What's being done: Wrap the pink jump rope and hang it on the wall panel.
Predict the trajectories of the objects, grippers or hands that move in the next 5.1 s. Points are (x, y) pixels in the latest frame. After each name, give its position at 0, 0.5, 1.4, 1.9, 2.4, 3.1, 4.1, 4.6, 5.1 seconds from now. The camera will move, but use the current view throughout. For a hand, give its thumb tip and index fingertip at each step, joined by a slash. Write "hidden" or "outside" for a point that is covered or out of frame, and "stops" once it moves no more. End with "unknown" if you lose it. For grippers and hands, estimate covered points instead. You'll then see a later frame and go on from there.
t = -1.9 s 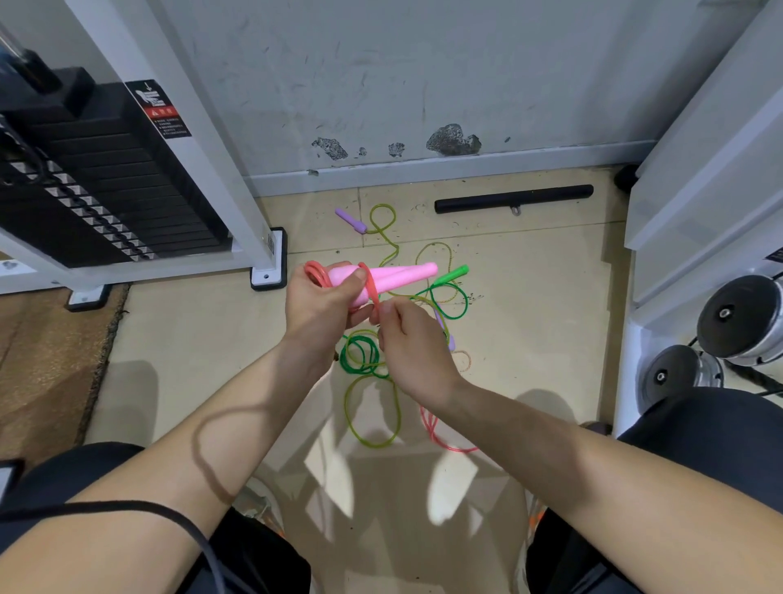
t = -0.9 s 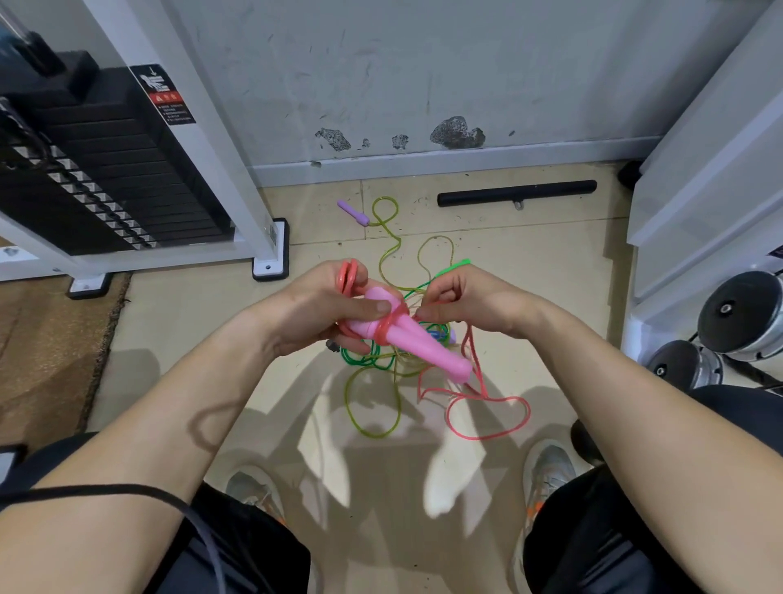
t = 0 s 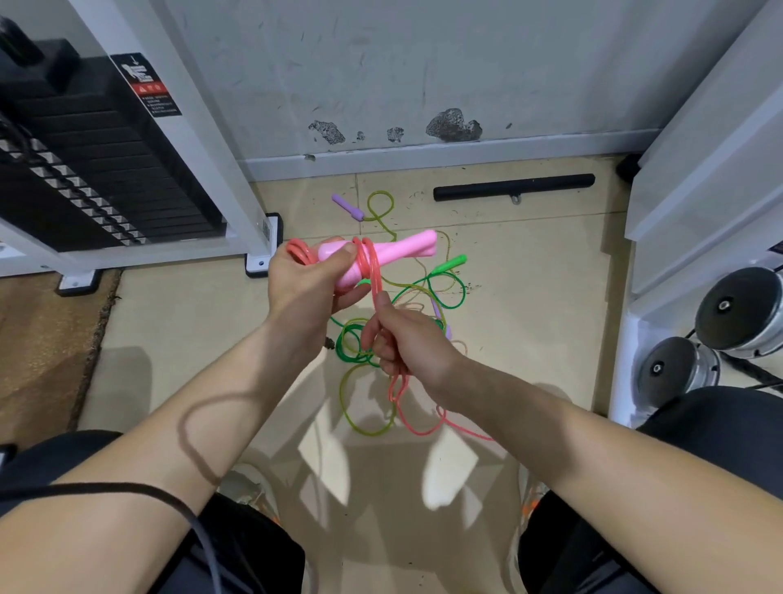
pink jump rope: (366, 258) (387, 303) (377, 252) (382, 288) (383, 265) (387, 248) (368, 300) (372, 298) (373, 310)
left hand: (356, 250)/(348, 253) (377, 294)/(342, 271) (357, 245)/(334, 246) (359, 272)/(326, 258) (375, 261)/(359, 246) (359, 246)/(335, 253) (387, 251)/(406, 284) (382, 255)/(411, 264) (388, 268)/(399, 284)
right hand: (375, 290)/(369, 345) (416, 313)/(402, 310) (399, 269)/(393, 311) (417, 289)/(410, 287) (397, 265)/(409, 250) (411, 238)/(412, 267) (388, 283)/(421, 304) (390, 275)/(396, 300) (393, 282)/(417, 301)

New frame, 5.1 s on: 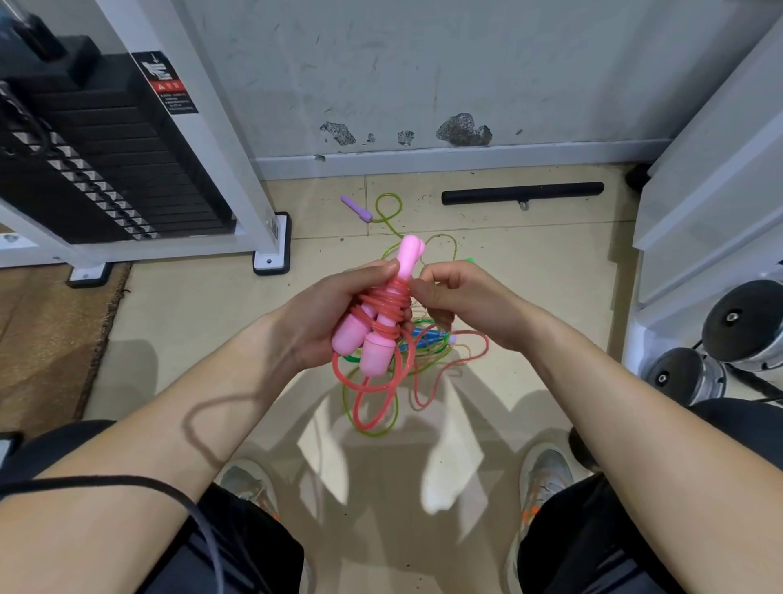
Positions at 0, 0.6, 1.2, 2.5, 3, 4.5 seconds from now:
pink jump rope: (383, 310) (401, 356) (396, 392) (363, 322) (376, 398) (368, 333)
left hand: (399, 269)/(409, 285) (437, 323)/(429, 333) (435, 392)/(416, 366) (388, 277)/(389, 309) (426, 391)/(410, 378) (395, 293)/(431, 278)
right hand: (403, 283)/(426, 302) (436, 344)/(430, 336) (435, 367)/(428, 361) (405, 309)/(418, 334) (407, 358)/(416, 358) (418, 318)/(448, 316)

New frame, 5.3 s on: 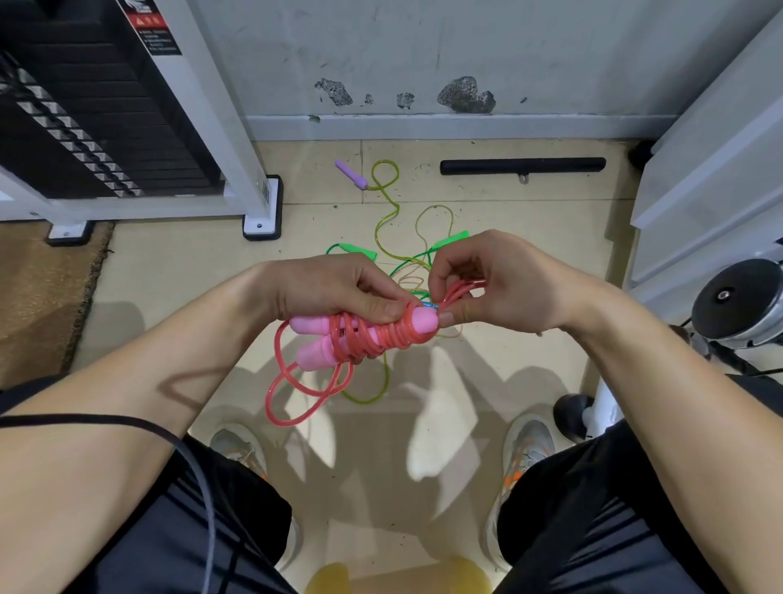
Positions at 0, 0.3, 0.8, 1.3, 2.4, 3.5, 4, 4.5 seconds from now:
pink jump rope: (365, 334) (367, 345) (365, 351) (382, 314) (378, 251) (378, 298) (378, 293) (379, 280)
left hand: (411, 311)/(429, 315) (412, 326)/(429, 333) (414, 345)/(425, 339) (419, 315)/(401, 307) (396, 239)/(379, 220) (406, 272)/(390, 251) (406, 247)/(390, 236) (397, 238)/(383, 225)
right hand: (434, 321)/(439, 302) (442, 327)/(432, 316) (424, 335)/(421, 325) (417, 300)/(398, 296) (411, 262)/(392, 248) (404, 260)/(390, 247) (410, 253)/(394, 240) (411, 248)/(403, 256)

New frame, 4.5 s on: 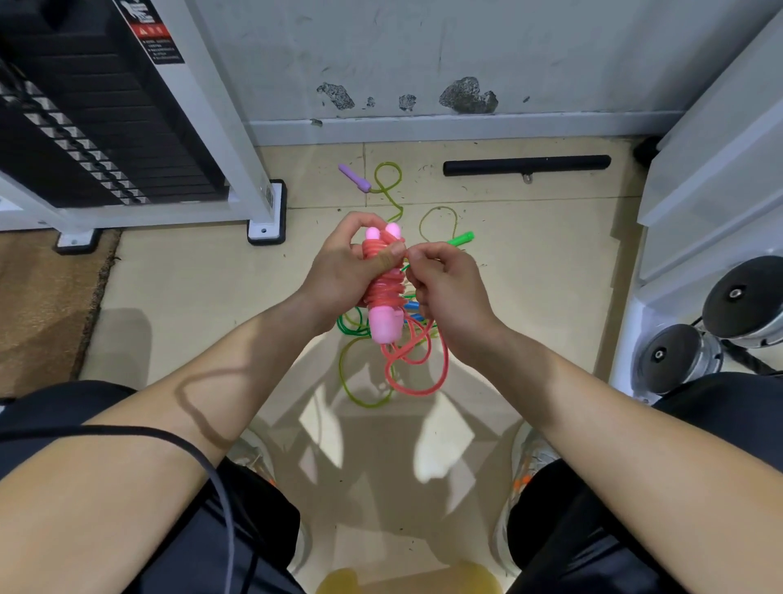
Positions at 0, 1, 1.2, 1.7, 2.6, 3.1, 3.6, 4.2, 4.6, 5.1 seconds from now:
pink jump rope: (384, 284) (374, 246) (381, 253) (383, 256) (364, 250) (359, 249) (355, 252) (339, 253) (334, 255) (350, 270)
left hand: (402, 242)/(387, 229) (369, 201)/(356, 193) (372, 210)/(359, 204) (373, 217)/(361, 209) (349, 213)/(336, 207) (340, 213)/(327, 209) (328, 215)/(325, 225) (317, 226)/(327, 234) (313, 240)/(318, 240) (334, 264)/(340, 253)
right hand: (416, 252)/(408, 260) (444, 221)/(438, 250) (450, 224)/(440, 253) (443, 236)/(441, 265) (411, 285)/(408, 280) (409, 279)/(407, 259) (383, 307)/(394, 246) (416, 268)/(414, 256) (423, 259)/(426, 256) (430, 236)/(445, 231)

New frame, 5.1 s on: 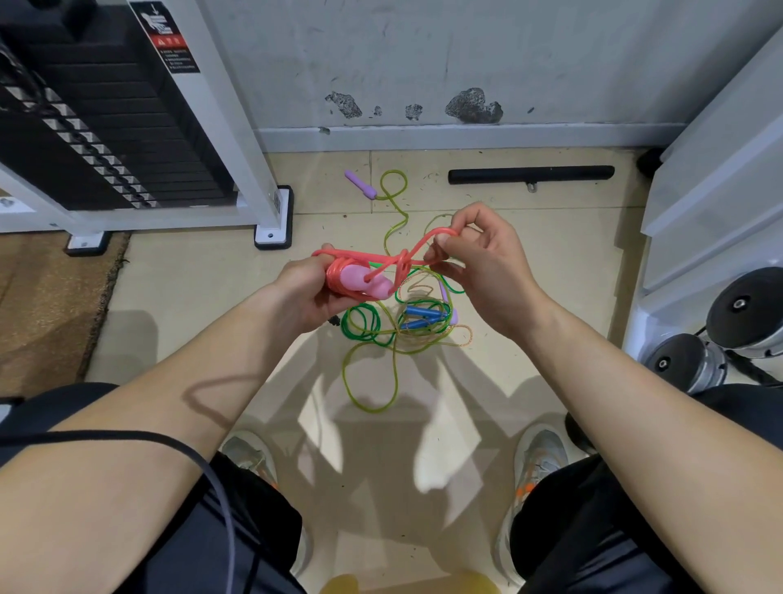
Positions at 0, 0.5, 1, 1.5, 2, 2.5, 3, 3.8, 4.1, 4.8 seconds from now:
pink jump rope: (358, 276) (396, 304) (394, 308) (395, 317) (405, 312) (416, 316) (415, 294) (372, 1) outside hidden
left hand: (342, 269)/(348, 258) (374, 306)/(390, 298) (404, 278)/(400, 296) (405, 293)/(405, 312) (380, 252)/(385, 241) (422, 278)/(431, 273) (409, 239)/(407, 248) outside outside unknown
right hand: (438, 243)/(453, 239) (445, 230)/(461, 229) (443, 245)/(466, 242) (429, 248)/(445, 249) (425, 231)/(437, 244) (433, 222)/(439, 238) (412, 191)/(413, 202) outside outside unknown

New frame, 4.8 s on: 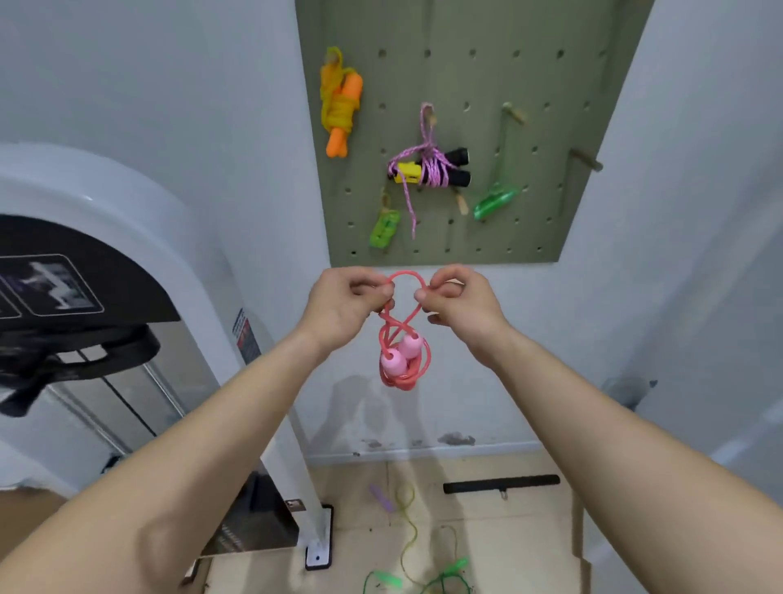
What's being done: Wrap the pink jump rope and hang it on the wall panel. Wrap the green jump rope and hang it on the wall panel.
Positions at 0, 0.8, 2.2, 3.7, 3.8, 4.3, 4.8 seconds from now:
pink jump rope: (403, 355) (507, 205) (575, 214) (536, 292) hidden hidden hidden
left hand: (390, 288)/(391, 290) (491, 139)/(501, 131) (572, 170)/(584, 162) (387, 445)/(381, 434) (386, 474)/(380, 463) outside outside
right hand: (416, 295)/(430, 290) (531, 145)/(525, 131) (603, 176)/(594, 157) (423, 445)/(421, 432) (421, 475)/(419, 463) outside outside

